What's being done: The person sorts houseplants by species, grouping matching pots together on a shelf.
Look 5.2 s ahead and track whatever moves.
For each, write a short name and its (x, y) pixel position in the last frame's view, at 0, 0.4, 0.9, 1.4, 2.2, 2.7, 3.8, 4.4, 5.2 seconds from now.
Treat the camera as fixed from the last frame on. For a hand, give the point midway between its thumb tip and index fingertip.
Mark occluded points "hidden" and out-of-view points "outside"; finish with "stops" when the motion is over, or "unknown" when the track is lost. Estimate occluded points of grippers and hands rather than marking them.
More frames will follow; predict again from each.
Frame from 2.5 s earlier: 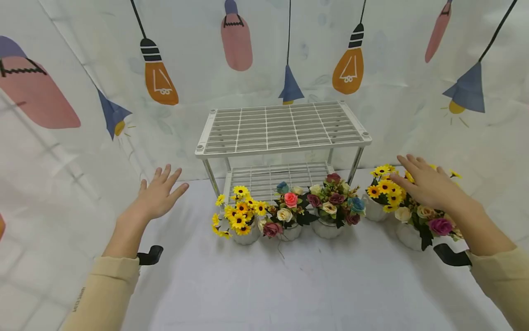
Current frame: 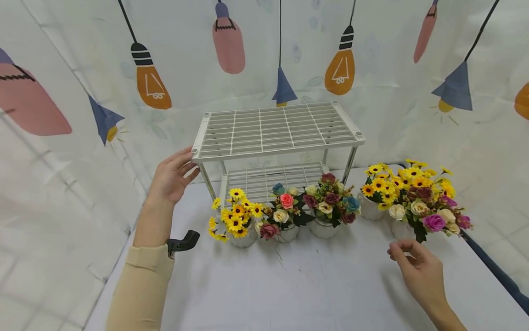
white pot of magenta, cream and burgundy roses: (420, 216) (420, 216) (420, 216) (424, 215) (425, 215) (434, 210) (399, 129) (337, 104) (260, 97)
right hand: (388, 247) (404, 246) (410, 237) (420, 229) (421, 225) (428, 222) (385, 145) (324, 121) (252, 112)

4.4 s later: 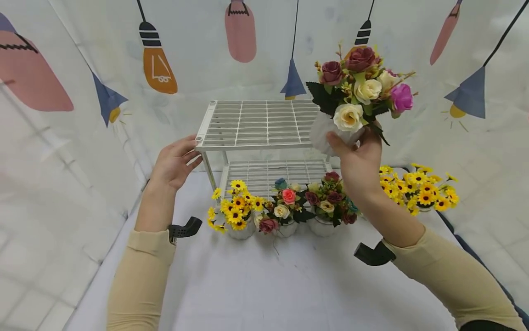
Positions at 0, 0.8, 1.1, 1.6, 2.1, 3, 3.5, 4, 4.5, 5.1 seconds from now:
white pot of magenta, cream and burgundy roses: (352, 103) (270, 90) (249, 89) (236, 87) stops
right hand: (335, 119) (261, 104) (242, 104) (229, 99) (234, 101) (297, 141) (343, 181) (372, 211) (379, 214) (374, 204)

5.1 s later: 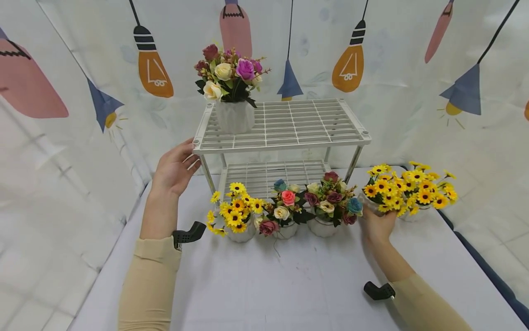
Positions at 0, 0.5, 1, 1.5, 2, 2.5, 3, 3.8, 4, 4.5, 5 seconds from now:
sunflowers in a white faceted pot: (382, 192) (382, 193) (382, 195) (393, 192) (407, 180) (406, 151) (384, 120) (327, 88) (317, 84) (296, 84) (283, 86)
right hand: (373, 203) (373, 201) (372, 205) (383, 198) (394, 183) (390, 157) (363, 130) (313, 97) (303, 93) (282, 93) (273, 97)

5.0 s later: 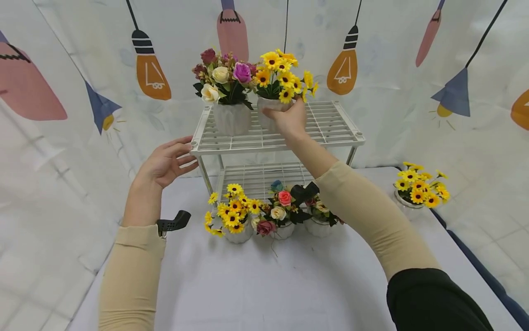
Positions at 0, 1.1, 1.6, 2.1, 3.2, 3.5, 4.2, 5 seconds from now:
sunflowers in a white pot with twine: (416, 192) (416, 192) (416, 192) (416, 192) (413, 192) (413, 192) (415, 194) (409, 178)
right hand: (269, 100) (316, 132) (357, 157) (396, 185) (411, 203) (407, 202) (406, 203) (402, 189)

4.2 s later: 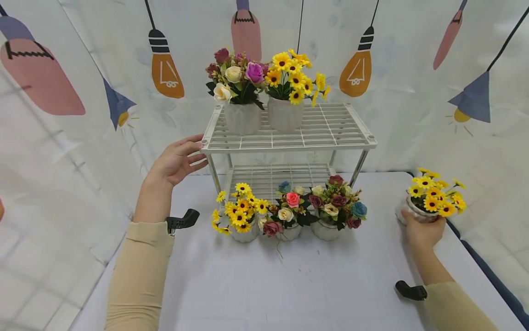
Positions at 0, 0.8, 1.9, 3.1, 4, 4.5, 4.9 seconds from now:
sunflowers in a white pot with twine: (428, 200) (422, 184) (427, 126) (345, 92) (338, 90) stops
right hand: (418, 209) (415, 195) (411, 143) (340, 104) (331, 101) (342, 116) (360, 133)

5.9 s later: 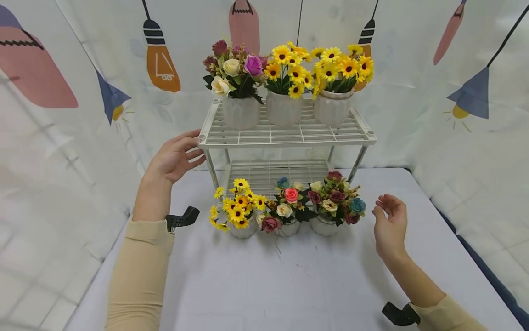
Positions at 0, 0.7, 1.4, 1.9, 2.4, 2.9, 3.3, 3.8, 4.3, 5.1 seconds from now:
white pot of burgundy, cream and blue roses: (333, 203) (333, 203) (333, 205) (333, 205) (341, 205) (339, 188) (331, 176) (328, 171) stops
right hand: (376, 201) (348, 221) (325, 217) (322, 216) (327, 214) (327, 196) (321, 187) (321, 180) (321, 191) (305, 217)

